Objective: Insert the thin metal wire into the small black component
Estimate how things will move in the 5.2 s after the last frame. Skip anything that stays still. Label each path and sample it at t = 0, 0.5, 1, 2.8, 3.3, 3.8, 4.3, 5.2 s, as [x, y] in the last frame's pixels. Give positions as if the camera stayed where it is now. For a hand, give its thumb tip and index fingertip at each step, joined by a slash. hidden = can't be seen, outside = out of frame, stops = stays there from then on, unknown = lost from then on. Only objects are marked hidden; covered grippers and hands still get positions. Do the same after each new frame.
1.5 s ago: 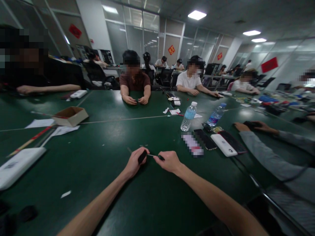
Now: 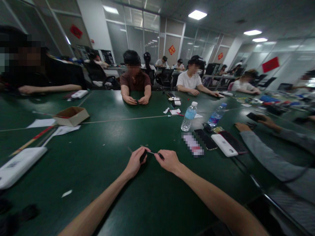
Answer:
small black component: [143, 156] [144, 157] [144, 156] [144, 159] [145, 165] [146, 173] [147, 180] [146, 179]
thin metal tool with black handle: [158, 155] [158, 155] [158, 155] [159, 157] [160, 162] [160, 164] [162, 171] [162, 170]
right hand: [157, 155]/[159, 157] [156, 155]/[158, 157] [157, 155]/[158, 157] [158, 157]/[160, 159] [158, 163]/[162, 162] [158, 167]/[161, 163] [161, 175]/[164, 170] [160, 174]/[163, 169]

